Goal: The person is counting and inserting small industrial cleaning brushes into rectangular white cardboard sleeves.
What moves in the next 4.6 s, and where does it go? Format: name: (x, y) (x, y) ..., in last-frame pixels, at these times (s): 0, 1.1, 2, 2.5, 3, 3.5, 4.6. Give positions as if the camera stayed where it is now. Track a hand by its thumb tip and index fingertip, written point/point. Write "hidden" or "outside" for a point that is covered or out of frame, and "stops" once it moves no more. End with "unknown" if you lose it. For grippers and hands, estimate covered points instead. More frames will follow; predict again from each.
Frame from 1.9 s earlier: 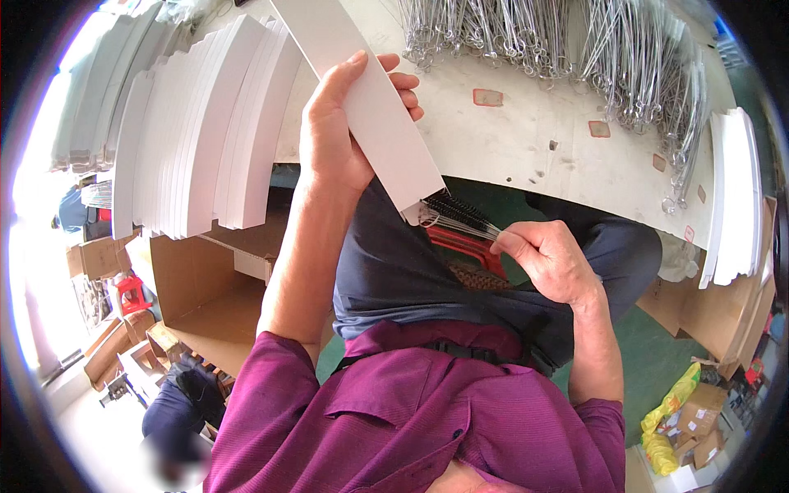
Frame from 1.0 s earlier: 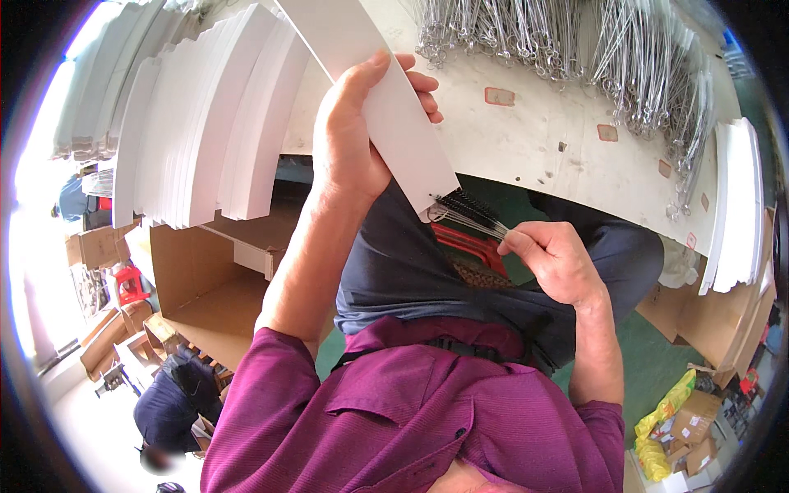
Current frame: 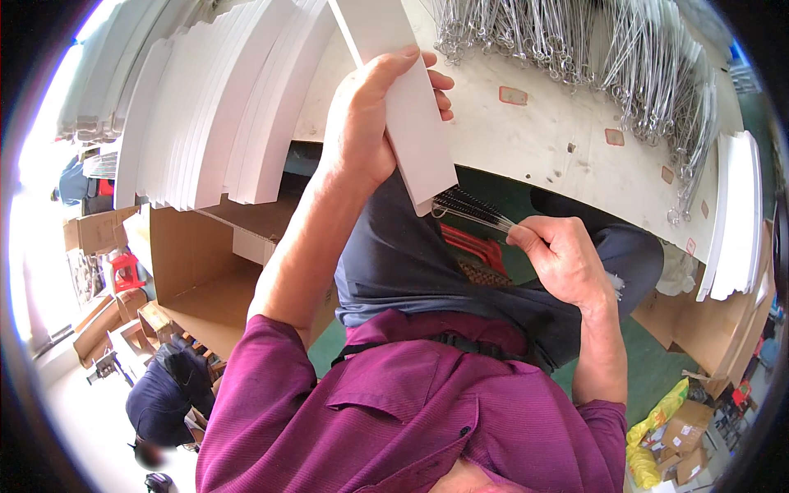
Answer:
white cardboard sleeve: (403, 92) (386, 106) (376, 129) (402, 214) (404, 248) (418, 256) (413, 262)
bunch of small wire brushes: (478, 211) (493, 225) (508, 225) (546, 252) (545, 243) (529, 245) hidden
left hand: (407, 49)/(431, 63) (406, 99)/(442, 106) (403, 125)/(445, 125) (479, 297)/(513, 242) (471, 259)/(480, 214) (489, 268)/(494, 222) (487, 268)/(492, 216)
right hand: (515, 234)/(517, 237) (483, 222)/(475, 212) (468, 238)/(485, 192) (510, 274)/(521, 238) (569, 235)/(582, 205) (544, 236)/(549, 194) (505, 239)/(503, 232)

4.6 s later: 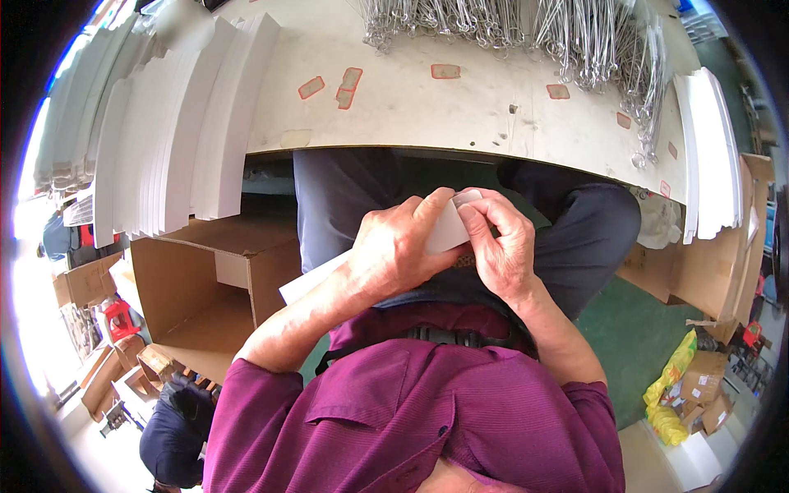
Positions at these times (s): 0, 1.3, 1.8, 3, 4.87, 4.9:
left hand: (453, 245)/(446, 192) (457, 240)/(451, 183) (456, 242)/(453, 184) (454, 243)/(440, 191) (441, 231)/(432, 184) (442, 229)/(433, 182)
right hand: (463, 212)/(460, 206) (473, 214)/(471, 203) (470, 213)/(472, 208) (447, 221)/(449, 203) (431, 222)/(438, 180) (436, 219)/(441, 179)

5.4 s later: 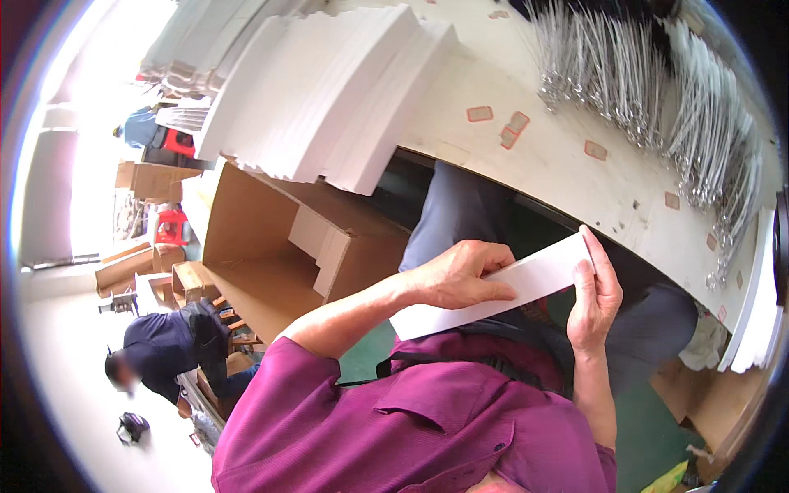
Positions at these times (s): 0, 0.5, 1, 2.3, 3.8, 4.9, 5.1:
white cardboard sleeve: (499, 288) (380, 165) (276, 95) hidden hidden hidden hidden
white cardboard sleeve: hidden hidden hidden hidden (751, 287) (593, 214) (587, 202)
left hand: (511, 296)/(507, 275) (403, 156)/(394, 130) (289, 93)/(280, 73) (443, 119)/(454, 87) (518, 152)/(525, 136) (590, 250)/(629, 208) (586, 230)/(621, 191)
right hand: (586, 259)/(588, 227) (615, 220)/(611, 210) (617, 217)/(613, 211) (668, 255)/(671, 250) (723, 326)/(726, 326) (622, 283)/(642, 245) (636, 273)/(664, 240)

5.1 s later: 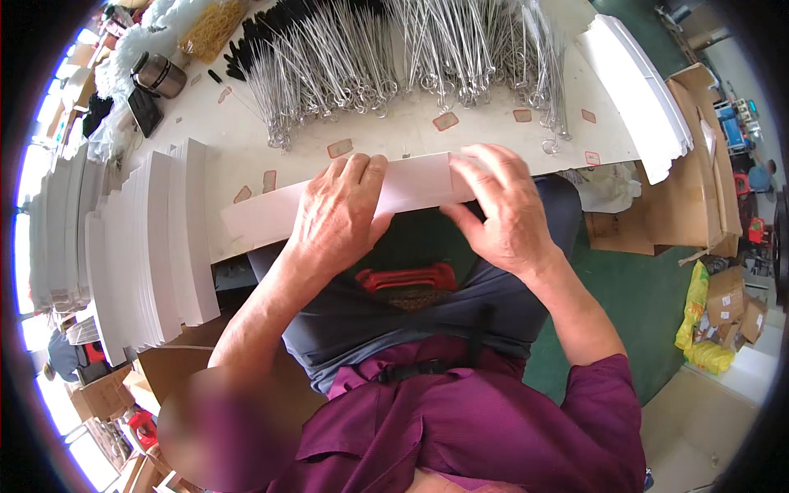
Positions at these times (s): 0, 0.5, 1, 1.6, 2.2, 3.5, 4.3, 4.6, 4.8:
white cardboard sleeve: (357, 197) (340, 207) (336, 215) (346, 220) (362, 221) (379, 192) (366, 262) (351, 252) (356, 263)
left hand: (382, 215)/(382, 162) (381, 216)/(385, 165) (388, 213)/(394, 172) (395, 227)/(398, 183) (392, 237)/(388, 187) (396, 231)/(371, 169) (381, 279)/(369, 235) (387, 267)/(362, 236) (389, 273)/(362, 243)
right hand: (457, 210)/(454, 164) (438, 209)/(449, 179) (444, 199)/(436, 194) (441, 222)/(443, 166) (438, 225)/(430, 175) (406, 211)/(390, 165) (449, 225)/(426, 204) (440, 224)/(442, 185) (437, 239)/(442, 202)

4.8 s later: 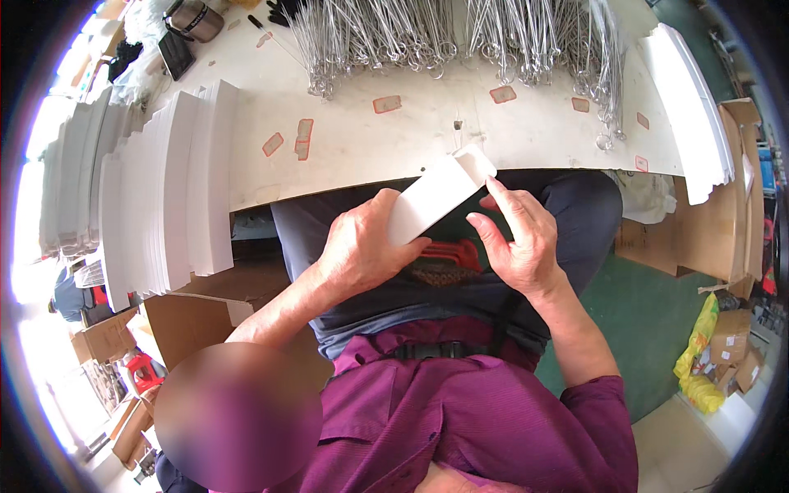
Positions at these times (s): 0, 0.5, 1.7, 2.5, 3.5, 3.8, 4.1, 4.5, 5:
white cardboard sleeve: (388, 228) (385, 235) (394, 246) (388, 258) (387, 266) (387, 270) stops
left hand: (420, 243)/(396, 208) (418, 243)/(394, 215) (425, 254)/(411, 206) (441, 249)/(445, 186) (441, 251)/(437, 206) (433, 252)/(432, 206) (438, 255)/(434, 204) (437, 249)/(425, 192) (440, 248)/(428, 203)
right hand: (477, 215)/(491, 177) (464, 218)/(475, 183) (462, 217)/(453, 215) (455, 227)/(447, 224) (442, 233)/(446, 204) (461, 219)/(455, 201) (453, 222)/(450, 200) (443, 220)/(436, 210) (442, 217)/(441, 213)

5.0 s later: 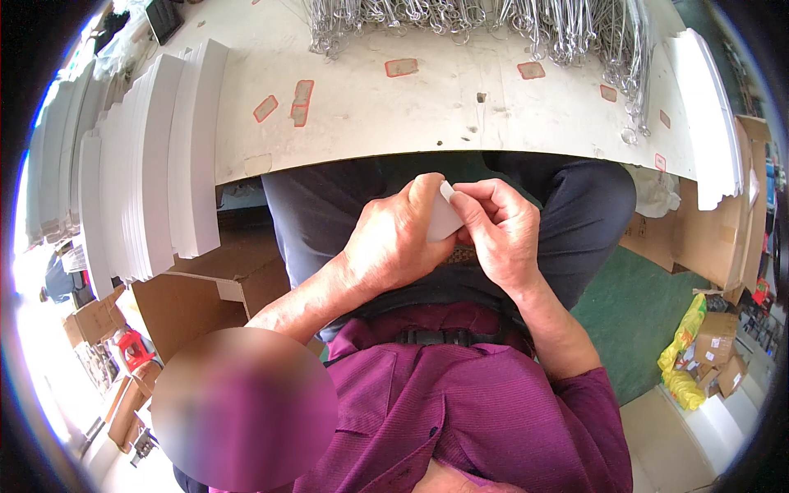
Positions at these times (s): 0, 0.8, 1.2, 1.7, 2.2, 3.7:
left hand: (448, 229)/(438, 180) (447, 236)/(439, 187) (445, 241)/(439, 190) (446, 241)/(442, 190) (446, 242)/(441, 194) (430, 229)/(433, 169)
right hand: (455, 196)/(454, 191) (464, 193)/(462, 200) (464, 196)/(462, 203) (461, 200)/(461, 206) (456, 202)/(459, 208) (436, 224)/(438, 186)

